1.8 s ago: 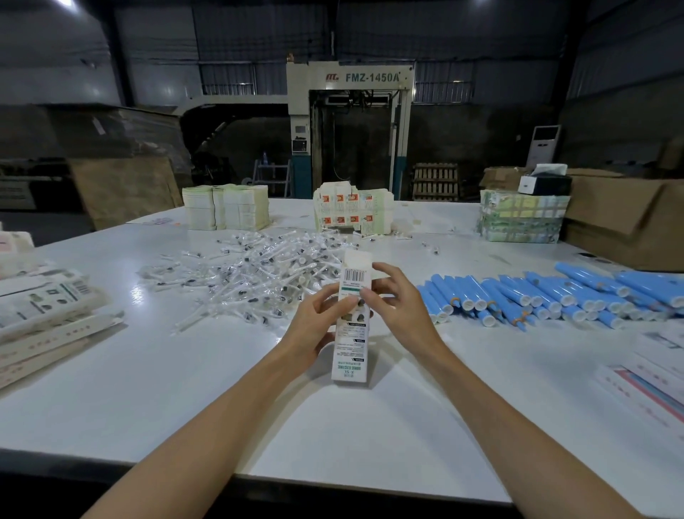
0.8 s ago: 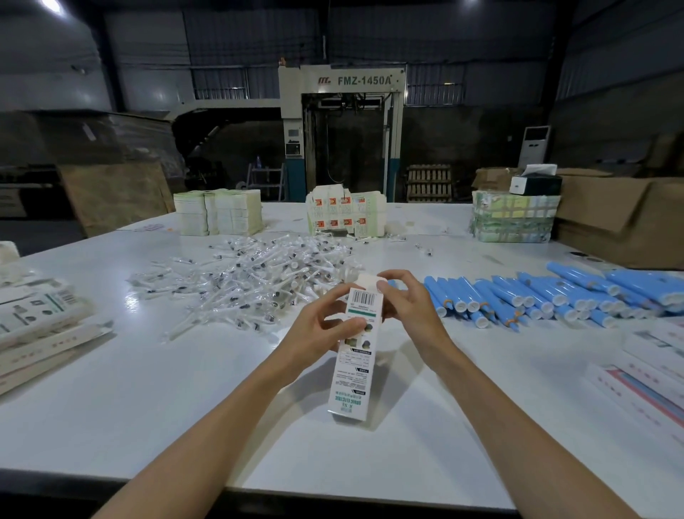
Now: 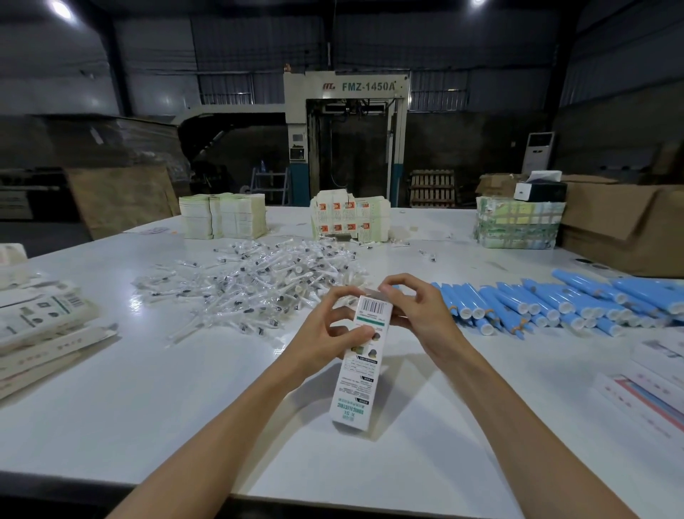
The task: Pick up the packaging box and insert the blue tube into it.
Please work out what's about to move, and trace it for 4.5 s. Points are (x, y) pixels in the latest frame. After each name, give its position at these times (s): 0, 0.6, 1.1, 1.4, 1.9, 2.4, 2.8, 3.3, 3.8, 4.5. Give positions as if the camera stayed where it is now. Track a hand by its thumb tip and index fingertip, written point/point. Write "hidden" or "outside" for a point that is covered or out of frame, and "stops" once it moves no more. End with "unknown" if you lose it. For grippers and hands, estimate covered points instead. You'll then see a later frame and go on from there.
white printed packaging box: (361, 362) (360, 367) (355, 350) (359, 353) (372, 343) (436, 353) (658, 440) outside (627, 423) (627, 423)
left hand: (371, 327)/(359, 293) (373, 332)/(362, 290) (361, 317)/(350, 283) (365, 318)/(354, 289) (356, 311)/(339, 286) (367, 328)/(361, 295) (365, 342)/(371, 312) (356, 347)/(368, 323) (357, 340)/(366, 346) (200, 323)/(199, 305)
right hand: (382, 283)/(380, 290) (379, 302)/(377, 304) (362, 297)/(362, 280) (365, 298)/(363, 289) (366, 297)/(345, 302) (407, 333)/(421, 337) (565, 391)/(591, 380) (593, 398)/(623, 388) (454, 321)/(454, 321) (364, 330)/(368, 343)

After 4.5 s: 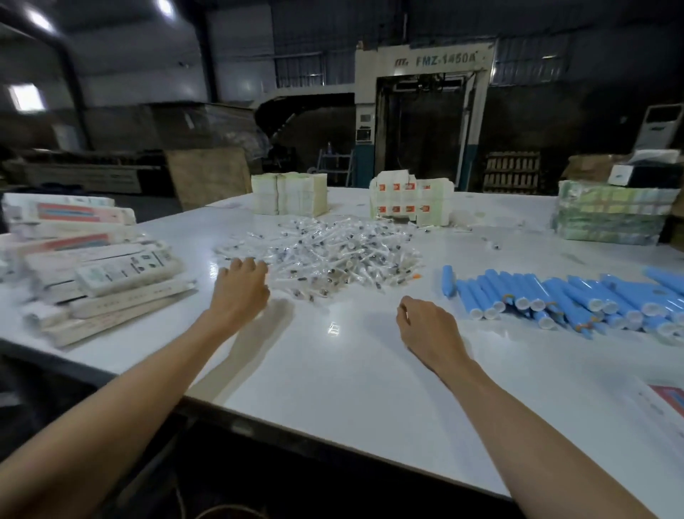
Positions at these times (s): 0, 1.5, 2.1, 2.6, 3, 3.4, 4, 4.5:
white printed packaging box: (128, 271) (382, 274) (376, 287) (383, 299) (381, 302) (373, 297) (328, 276) (353, 275)
blue tube: (468, 299) (468, 299) (477, 294) (462, 254) (433, 221) hidden hidden hidden
clear-wrapped applicator: hidden hidden hidden hidden hidden hidden (380, 276) (399, 292)
left hand: (260, 284)/(260, 269) (384, 269)/(389, 270) (387, 281)/(385, 275) (403, 295)/(402, 279) (404, 297)/(405, 281) (399, 289)/(401, 278) (342, 269)/(345, 267) (359, 267)/(365, 265)
right hand: (408, 307)/(411, 320) (455, 302)/(450, 292) (485, 334)/(479, 315) (463, 248)/(492, 224) (428, 218)/(462, 176) (412, 248)/(408, 244) (372, 290)/(371, 275) (409, 297)/(402, 297)

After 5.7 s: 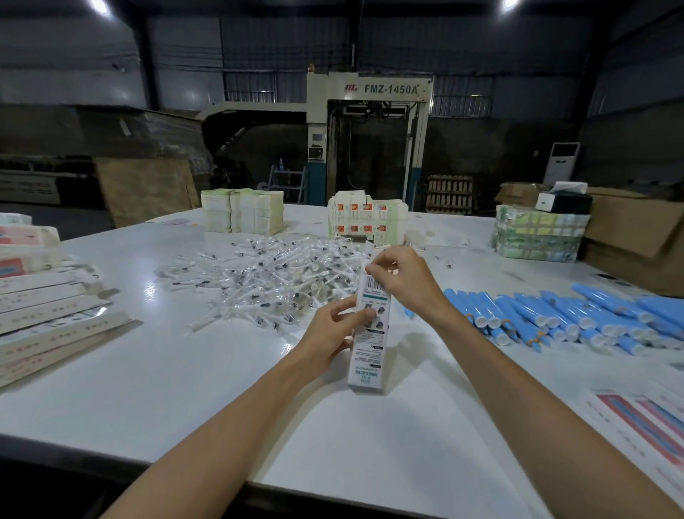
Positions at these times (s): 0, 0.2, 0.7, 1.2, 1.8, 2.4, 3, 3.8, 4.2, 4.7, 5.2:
white printed packaging box: (371, 330) (369, 325) (376, 341) (381, 351) (384, 358) (384, 357) (381, 355) (374, 347) (375, 345) (377, 350) (387, 336)
left hand: (374, 313)/(376, 303) (368, 310)/(371, 302) (380, 317)/(364, 275) (383, 325)/(375, 289) (390, 332)/(385, 294) (392, 330)/(385, 289) (392, 331)/(374, 289) (381, 319)/(373, 284) (381, 316)/(369, 281) (382, 321)/(373, 286) (381, 314)/(361, 286)
right hand: (368, 267)/(370, 274) (383, 275)/(385, 260) (383, 304)/(384, 284) (387, 298)/(385, 294) (404, 290)/(397, 286) (402, 281)/(396, 285) (399, 294)/(390, 294) (392, 292)/(380, 285) (391, 296)/(389, 285) (394, 299)/(389, 292) (386, 295)/(379, 288)

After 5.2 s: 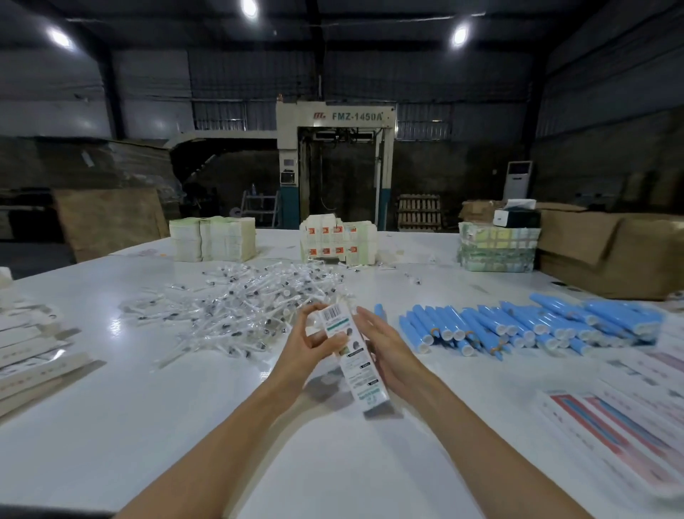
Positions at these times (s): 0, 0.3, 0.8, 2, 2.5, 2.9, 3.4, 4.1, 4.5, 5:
white printed packaging box: (355, 356) (381, 371) (632, 421) (583, 399) stops
white printed packaging box: (37, 373) (37, 373) (37, 373) (37, 373) (16, 389) (18, 397) (200, 354) (316, 334) (317, 338) (335, 357)
blue tube: (381, 314) (381, 314) (381, 314) (381, 314) (381, 314) (381, 314) (381, 314) (377, 314) (377, 318) (407, 315)
left hand: (348, 335)/(329, 309) (352, 338)/(337, 302) (342, 358)/(354, 345) (289, 347)/(295, 336) (41, 375)/(23, 368) (72, 374)/(44, 358) (207, 347)/(190, 324) (300, 318)/(305, 322) (321, 322)/(321, 321) (338, 329)/(339, 322)
right hand: (352, 317)/(346, 310) (370, 329)/(363, 333) (550, 370)/(572, 360) (344, 350)/(350, 361) (346, 352)/(350, 366) (348, 355)/(351, 368) (347, 356)/(349, 369) (372, 327)/(370, 316) (385, 335)/(376, 330) (403, 314)/(408, 306)

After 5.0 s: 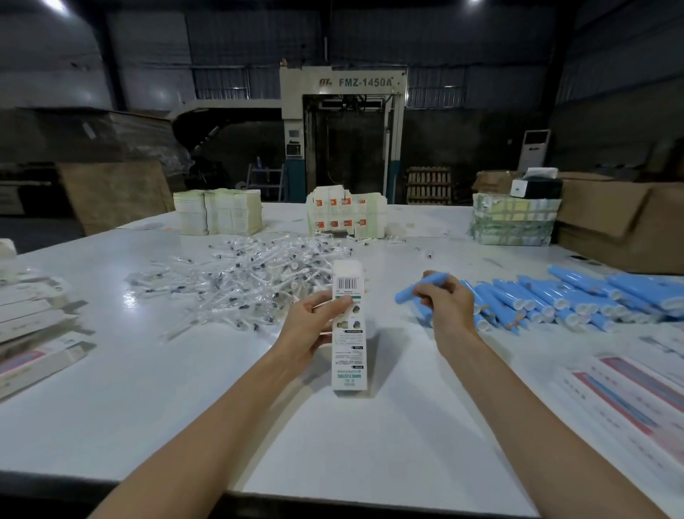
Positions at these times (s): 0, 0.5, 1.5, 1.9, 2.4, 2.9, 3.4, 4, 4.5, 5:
white printed packaging box: (348, 331) (349, 332) (268, 307) (271, 305) (283, 309) (310, 318) (372, 325) stops
blue tube: (421, 288) (374, 239) hidden hidden hidden hidden hidden hidden hidden hidden
clear-wrapped applicator: hidden hidden hidden hidden (338, 280) (367, 283) (417, 243) (367, 254) hidden hidden
left hand: (349, 302)/(349, 295) (352, 300)/(351, 291) (270, 275)/(272, 272) (274, 278)/(278, 276) (288, 281)/(293, 281) (313, 288)/(316, 283) (376, 291)/(374, 289) (380, 293)/(379, 288) (376, 293)/(373, 285) (376, 290)/(359, 257)
right hand: (417, 287)/(423, 279) (377, 218)/(388, 216) (342, 315)/(334, 303) (325, 293)/(333, 272) (330, 295)/(334, 289) (368, 297)/(372, 289) (411, 257)/(426, 227) (373, 262)/(367, 233) (392, 267)/(387, 259) (378, 286)/(380, 260)

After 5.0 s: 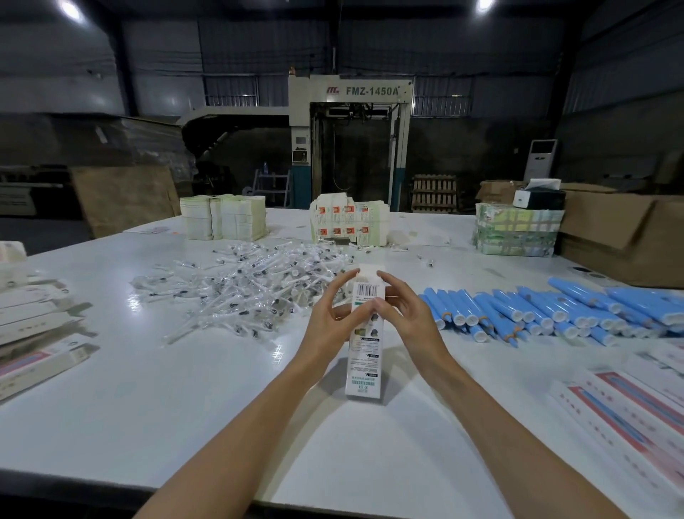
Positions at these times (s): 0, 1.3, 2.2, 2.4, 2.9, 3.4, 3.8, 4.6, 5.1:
white printed packaging box: (366, 339) (367, 357) (368, 360) (366, 348) (370, 355) (368, 357) (375, 340) (446, 361) outside
left hand: (372, 300)/(356, 267) (381, 314)/(377, 294) (384, 320)/(378, 288) (375, 310)/(366, 283) (377, 310)/(366, 290) (376, 312)/(367, 295) (370, 300)/(361, 283) (403, 329)/(406, 300) (388, 352)/(406, 355)
right hand: (375, 296)/(377, 271) (390, 283)/(387, 295) (390, 295)/(385, 298) (382, 295)/(375, 282) (382, 297)/(374, 290) (382, 301)/(373, 298) (384, 293)/(359, 300) (426, 319)/(413, 307) (608, 372)/(627, 356)

